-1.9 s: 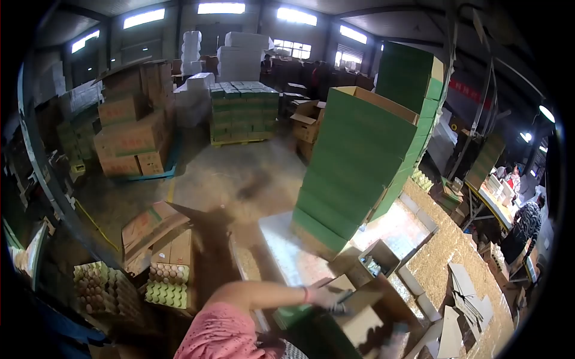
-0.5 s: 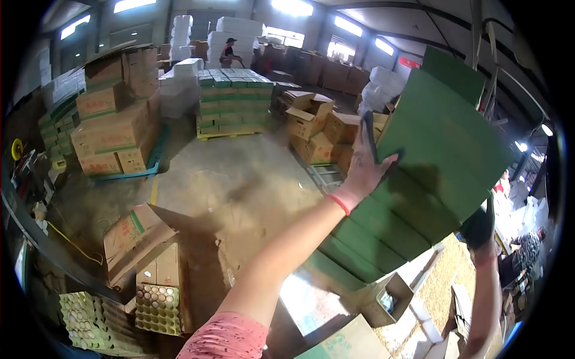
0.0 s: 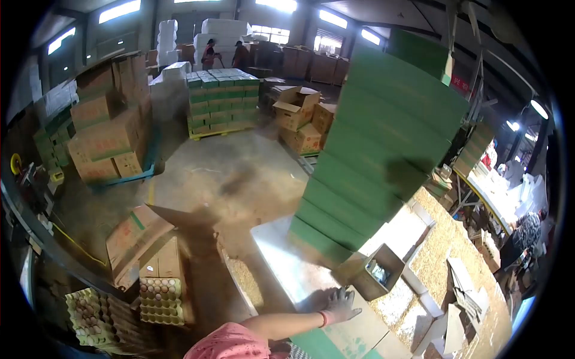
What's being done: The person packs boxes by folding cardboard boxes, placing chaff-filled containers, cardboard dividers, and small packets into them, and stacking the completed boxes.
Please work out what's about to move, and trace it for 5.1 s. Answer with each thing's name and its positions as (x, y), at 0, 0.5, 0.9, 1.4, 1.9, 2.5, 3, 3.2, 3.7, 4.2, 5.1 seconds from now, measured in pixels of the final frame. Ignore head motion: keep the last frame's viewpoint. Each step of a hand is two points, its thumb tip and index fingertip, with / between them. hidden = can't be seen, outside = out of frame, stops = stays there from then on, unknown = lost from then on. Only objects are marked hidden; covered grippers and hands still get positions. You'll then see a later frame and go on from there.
green and brown cardboard box: (355, 337) (396, 351) (416, 352) (399, 358) (414, 342) (400, 337) (402, 330) (388, 336) (387, 337) (376, 349) (412, 338)
chaff-filled white foam tray: hidden hidden hidden hidden (460, 351) (449, 335) (435, 348) (437, 343) (457, 337) (406, 345) (418, 348)
gray cardboard divider: hidden hidden hidden (456, 331) (456, 331) (456, 331) (442, 350) (446, 349) hidden hidden (409, 312)
left hand: (359, 310)/(350, 291) (393, 335)/(408, 309) (413, 302)/(409, 290) outside (393, 313)/(404, 294) (387, 316)/(381, 290) (384, 310)/(388, 291) (375, 314)/(381, 301) (388, 298)/(401, 287) (391, 313)/(411, 299) (430, 336)/(436, 329)
right hand: (417, 353)/(429, 350) (457, 353)/(477, 344) outside (441, 331)/(457, 318) outside (443, 336)/(437, 341) outside outside/(434, 358) outside/(458, 356) (421, 351)/(419, 347) (469, 320)/(474, 312)

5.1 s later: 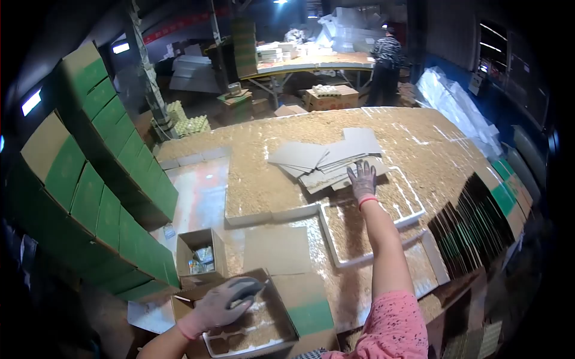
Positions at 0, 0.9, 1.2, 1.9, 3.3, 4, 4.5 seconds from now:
green and brown cardboard box: (238, 319) (237, 325) (233, 328) (128, 84) (53, 105) stops
green and brown cardboard box: (305, 312) (305, 312) (305, 312) (305, 312) (262, 299) (240, 316) (253, 319)
gray cardboard divider: (361, 173) (229, 334) (231, 328) hidden hidden hidden hidden
left hand: (252, 305)/(258, 286) (199, 347)/(209, 330) (195, 332)/(184, 316) unknown
right hand: (351, 180)/(349, 167) (255, 339)/(235, 330) (265, 321)/(251, 306) (122, 93)/(138, 94) (340, 289)/(350, 258) (260, 352)/(258, 330) (278, 352)/(267, 338)

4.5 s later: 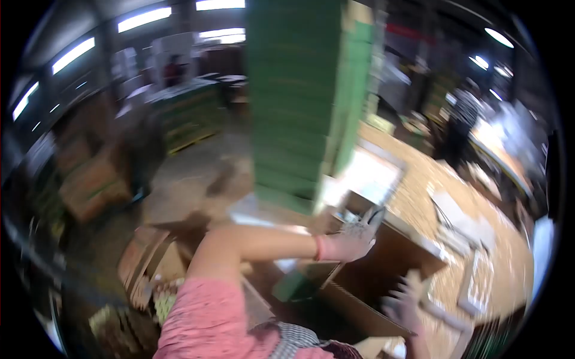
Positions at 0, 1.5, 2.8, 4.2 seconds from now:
green and brown cardboard box: (373, 283) (402, 291) (379, 298) (373, 271)
chaff-filled white foam tray: (477, 283) (480, 283) (383, 286) hidden
left hand: (376, 238)/(380, 219) (384, 253)/(380, 238) (376, 248)/(393, 235) (327, 238)/(334, 224)
right hand: (381, 313)/(383, 298) (465, 292)/(479, 290) (407, 302)/(422, 284) (423, 286)/(424, 268)

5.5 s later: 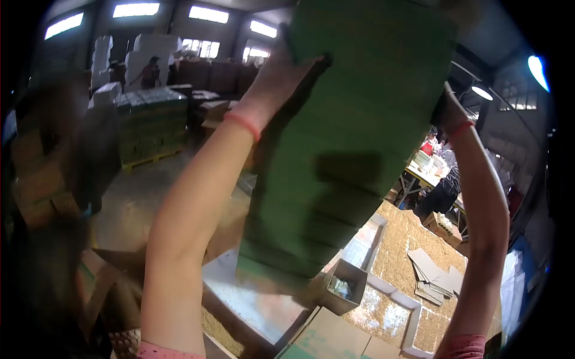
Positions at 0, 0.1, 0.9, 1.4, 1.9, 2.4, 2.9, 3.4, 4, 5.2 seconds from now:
green and brown cardboard box: (373, 49) (371, 52) hidden hidden hidden (363, 60) stops
green and brown cardboard box: (341, 341) (341, 341) (341, 341) (341, 341) (341, 341) (413, 349) (419, 355) outside outside (403, 346)
stack of green boxes: (328, 162) (328, 162) (298, 197) (306, 172) (309, 159) stops
left hand: (321, 59)/(300, 27) (323, 83)/(302, 46) (254, 246)/(265, 242) (254, 219)/(272, 223) (285, 269)/(278, 269) (368, 331)/(353, 309) (393, 338)/(396, 318) outside (380, 355)/(393, 323) (387, 328)/(383, 312)
right hand: (437, 72)/(420, 76) (434, 72)/(417, 75) (475, 170)/(475, 165) (425, 172)/(431, 160) (425, 274)/(435, 261) (454, 335)/(454, 327) outside/(436, 357) (445, 331)/(456, 314) outside (424, 342)/(429, 352)

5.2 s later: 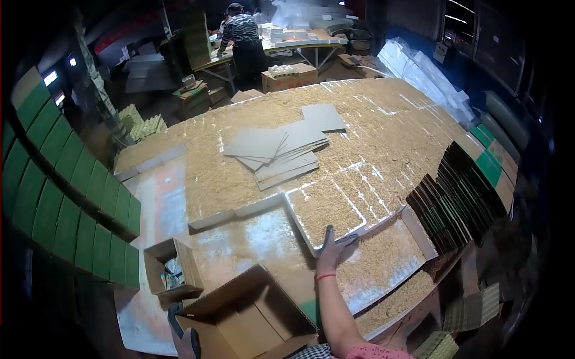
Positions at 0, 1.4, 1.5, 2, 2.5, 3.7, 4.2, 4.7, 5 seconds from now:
green and brown cardboard box: (247, 319) (239, 312) (238, 305) (229, 324) (219, 345) (219, 345) (218, 336) (125, 334) (139, 307)
small open box of packets: (172, 271) (172, 271) (172, 271) (172, 271) (172, 271) (172, 271) (172, 271) (172, 271) (178, 254)
chaff-filled white foam tray: (325, 214) (244, 320) (244, 320) (244, 320) hidden hidden hidden hidden hidden
gray cardboard divider: (286, 167) (286, 167) (281, 169) (229, 176) (226, 342) (223, 342) (224, 341) (126, 338) (137, 310)
gray cardboard divider: (289, 176) (289, 176) (289, 176) (249, 194) (252, 213) stops
left hand: (187, 322)/(175, 300) (185, 315)/(180, 298) (182, 314)/(179, 302) (181, 317)/(178, 300) (158, 307)/(149, 290) (168, 347)/(150, 322) (208, 351)/(168, 331) (126, 348)/(114, 344) (136, 322)/(120, 316)
right hand: (332, 231)/(357, 234) (284, 173)/(284, 163) (297, 168)/(296, 160) (250, 177)/(240, 170) outside (287, 307)/(270, 293) (244, 318)/(247, 310) (127, 306)/(118, 291) (182, 282)/(182, 278)

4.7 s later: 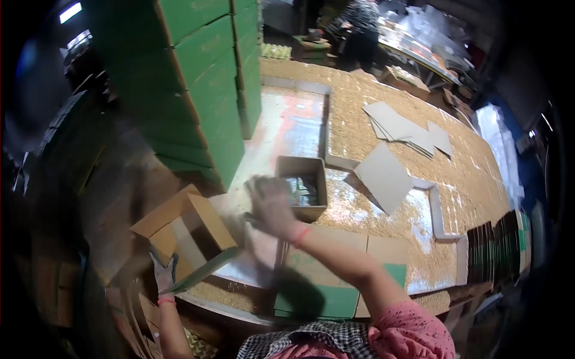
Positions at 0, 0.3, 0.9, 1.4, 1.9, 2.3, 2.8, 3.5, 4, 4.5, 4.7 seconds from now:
green and brown cardboard box: (187, 238) (226, 212) (241, 202) stops
green and brown cardboard box: (341, 274) (341, 274) (341, 274) (375, 272) (411, 263) (423, 270) (404, 282) (390, 282) (378, 255) (380, 275) (394, 282)
small open box of packets: (301, 188) (326, 177) (451, 255) (454, 260) (454, 260) (454, 260) (454, 260) (454, 260) (454, 260) (454, 260) hidden
chaff-filled white foam tray: (349, 145) (349, 145) (349, 145) (349, 145) (349, 145) (349, 145) (349, 145) (349, 145) (349, 141) (355, 133) (398, 155)
gray cardboard divider: (186, 244) (226, 215) (238, 205) stops
left hand: (173, 256)/(153, 245) (207, 228)/(184, 213) (262, 256)/(265, 258) (343, 282)/(325, 270) (420, 280)/(406, 260) (453, 268)/(465, 236) (444, 312)/(452, 280) (379, 273)/(377, 243) (383, 255)/(386, 242) (383, 254)/(391, 242) (377, 259)/(388, 240)
right hand: (250, 207)/(250, 184) (326, 205)/(325, 201) (451, 277)/(453, 267) (442, 248)/(448, 234) (448, 274)/(464, 249) (434, 289)/(435, 281) (444, 259)/(449, 239) (376, 322)/(371, 305) (353, 150)/(337, 153) (372, 141)/(361, 144) (433, 164)/(414, 167)

